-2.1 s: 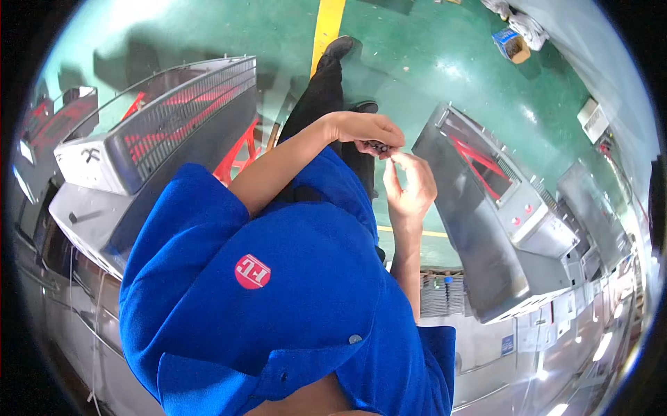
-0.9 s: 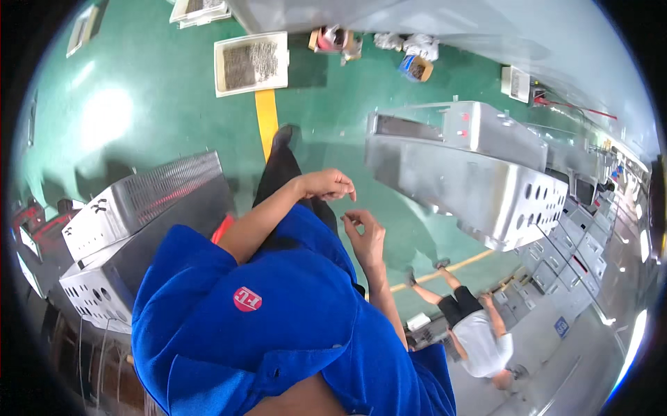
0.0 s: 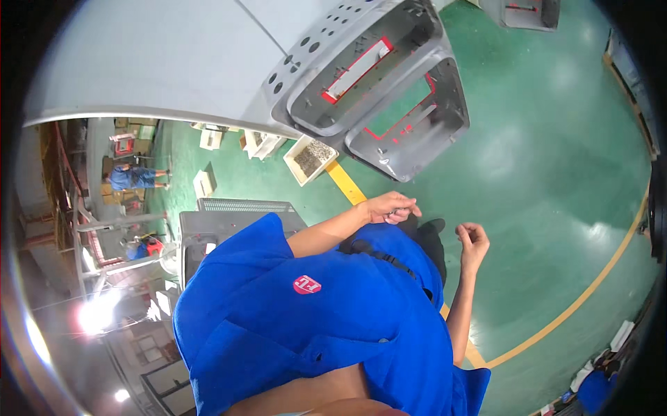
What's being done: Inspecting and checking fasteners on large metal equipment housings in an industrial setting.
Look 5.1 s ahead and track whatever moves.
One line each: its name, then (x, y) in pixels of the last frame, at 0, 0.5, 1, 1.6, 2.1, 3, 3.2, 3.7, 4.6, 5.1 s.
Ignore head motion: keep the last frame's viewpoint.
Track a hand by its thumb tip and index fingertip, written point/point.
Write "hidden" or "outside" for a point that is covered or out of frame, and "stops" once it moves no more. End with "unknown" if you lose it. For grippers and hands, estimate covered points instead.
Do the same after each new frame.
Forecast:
handful of small metal screws: hidden (424, 146) (475, 167) (521, 135) (484, 80) (490, 82) (487, 83) (490, 89) (464, 71) (450, 52)
gray metal housing with red-taped openings: (526, 12) (526, 12) (526, 12) (526, 12) (526, 12) outside outside outside outside outside
left hand: (413, 201)/(416, 216) (438, 125)/(447, 121) (484, 147)/(490, 150) (522, 123)/(528, 128) (482, 68)/(490, 73) (485, 74)/(492, 77) (483, 76)/(488, 78) (485, 80)/(491, 83) (459, 64)/(465, 66) (445, 44)/(450, 51)
right hand: (462, 226)/(463, 227) (485, 204)/(487, 202) (527, 191)/(526, 193) (560, 137)/(560, 135) (515, 60)/(514, 61) (492, 29)/(493, 31) (491, 28)/(491, 29) (485, 25)/(484, 27) (473, 25)/(471, 26) (446, 18)/(443, 20)

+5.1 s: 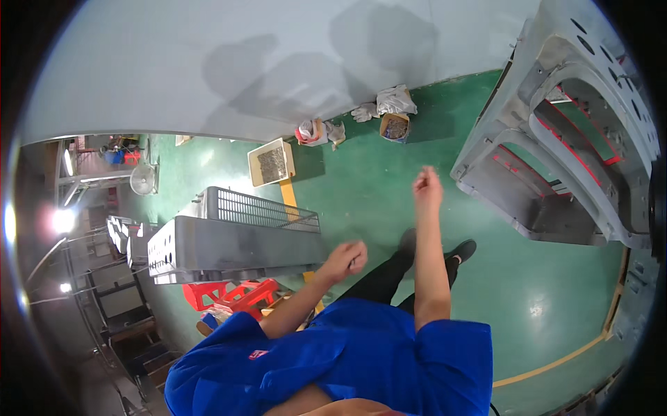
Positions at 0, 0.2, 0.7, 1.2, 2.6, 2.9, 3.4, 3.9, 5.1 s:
handful of small metal screws: (352, 262) (362, 254) (396, 227) (392, 248) (392, 245) (432, 269) (492, 325) (443, 321) (449, 327)
gray metal housing with red-taped openings: (558, 146) (558, 146) (558, 146) (564, 153) (582, 142) (574, 185) (574, 185) (563, 169) (553, 133)
left hand: (362, 243)/(356, 259) (379, 212)/(373, 229) (400, 204)/(415, 222) (400, 234)/(408, 240) (411, 229)/(424, 230) (452, 258)/(469, 246) (513, 319)/(520, 308) (460, 313)/(465, 309) (463, 317)/(469, 312)
right hand: (431, 170)/(425, 171) (381, 214)/(380, 210) (480, 162)/(483, 154) (544, 106)/(548, 109) (467, 155)/(483, 148) (452, 275)/(459, 271) (532, 305)/(533, 305) (576, 234)/(579, 233) (598, 186)/(599, 186)

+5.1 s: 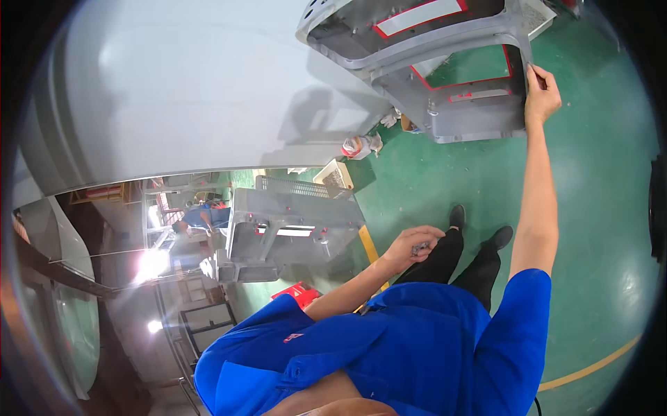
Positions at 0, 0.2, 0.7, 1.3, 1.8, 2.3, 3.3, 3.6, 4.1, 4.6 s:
handful of small metal screws: (420, 248) (427, 261) (432, 278) (423, 253) (412, 240) (442, 213) hidden hidden hidden hidden
gray metal housing with red-taped openings: (438, 57) (438, 63) (441, 82) (436, 66) (429, 50) (430, 42) (430, 42) (414, 37) (416, 35) (403, 36)
left hand: (430, 236)/(442, 234) (438, 251)/(451, 250) (443, 267)/(455, 267) (435, 243)/(446, 243) (426, 228)/(438, 229) (456, 198)/(461, 202) (476, 107)/(477, 109) (476, 114)/(475, 111) (479, 122)/(477, 117) (483, 120)/(483, 115)
right hand: (531, 66)/(534, 66) (540, 75)/(542, 76) (549, 89)/(552, 86) (534, 72)/(537, 69) (522, 40)/(524, 44) (515, 175)/(513, 173) (522, 155)/(519, 156) (531, 130)/(529, 128) (529, 64)/(529, 62) (528, 57)/(530, 58)

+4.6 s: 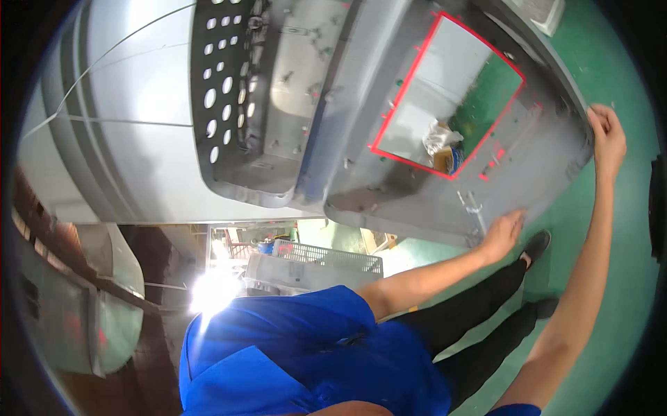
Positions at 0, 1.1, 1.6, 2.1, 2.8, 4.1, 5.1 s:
handful of small metal screws: hidden hidden (464, 329) (500, 257) (543, 165) hidden hidden
gray metal housing with red-taped openings: (391, 114) (407, 104) (407, 104) (407, 104) (399, 124) (435, 134) (435, 134)
left hand: (520, 220)/(523, 210) (490, 355)/(515, 345) (468, 304)/(498, 306) (515, 230)/(542, 237) (541, 122)/(549, 112) unknown
right hand: (591, 110)/(593, 108) (492, 363)/(496, 355) (461, 329)/(467, 323) (499, 285)/(507, 282) unknown

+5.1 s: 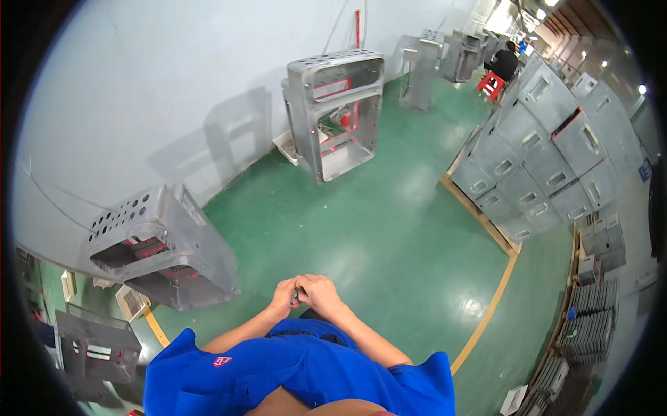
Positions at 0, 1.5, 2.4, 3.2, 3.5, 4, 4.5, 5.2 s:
handful of small metal screws: (295, 296) (323, 321) (385, 290) (401, 269) (392, 251) (360, 200) (370, 176) (371, 157)
gray metal housing with red-taped openings: (336, 114) (336, 114) (336, 114) (336, 114) (336, 114) (336, 114) (324, 110) (335, 99)
left hand: (296, 276)/(301, 287) (328, 304)/(331, 314) (388, 276)/(392, 286) (402, 257)/(406, 263) (393, 238)/(397, 244) (360, 189)/(364, 195) (366, 166)/(372, 171) (364, 147)/(371, 153)
right hand: (301, 291)/(302, 287) (337, 308)/(338, 304) (393, 275)/(394, 277) (408, 253)/(408, 253) (399, 233)/(401, 235) (385, 150)/(385, 149) (370, 116)/(371, 117) (365, 131)/(363, 131)

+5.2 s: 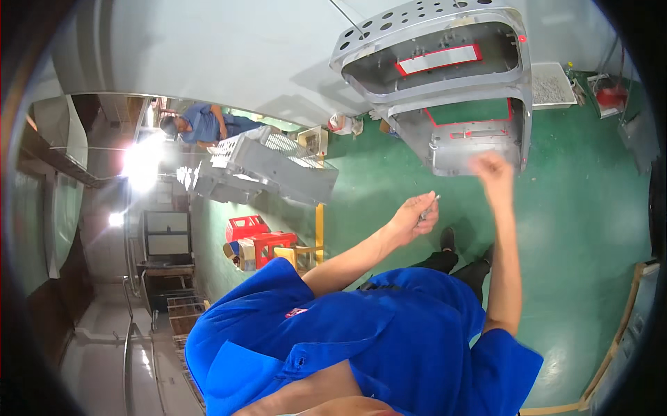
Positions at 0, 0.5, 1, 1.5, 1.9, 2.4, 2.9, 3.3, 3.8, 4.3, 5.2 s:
handful of small metal screws: (425, 214) (446, 211) (433, 203) (441, 194) (441, 205) (441, 228) hidden hidden hidden hidden hidden
gray metal housing with red-taped openings: (443, 88) (443, 88) (438, 79) (435, 83) (425, 84) (420, 83) (424, 86) (424, 86) (417, 88) (425, 91) (428, 95)
left hand: (431, 193)/(433, 209) (450, 189)/(458, 202) (436, 184)/(445, 191) (440, 172)/(456, 180) (442, 181)/(455, 182) (441, 207)/(451, 207) (411, 196)/(417, 199) (388, 175)/(393, 182) (369, 124)/(368, 115) (382, 122)/(383, 112) (402, 139)/(400, 129)
right hand: (473, 163)/(474, 161) (534, 73)/(536, 69) (503, 15)/(506, 12) outside outside outside (424, 172)/(429, 172) (398, 182)/(397, 179) (389, 142)/(391, 140) (410, 114)/(413, 111) (416, 111)/(418, 110)

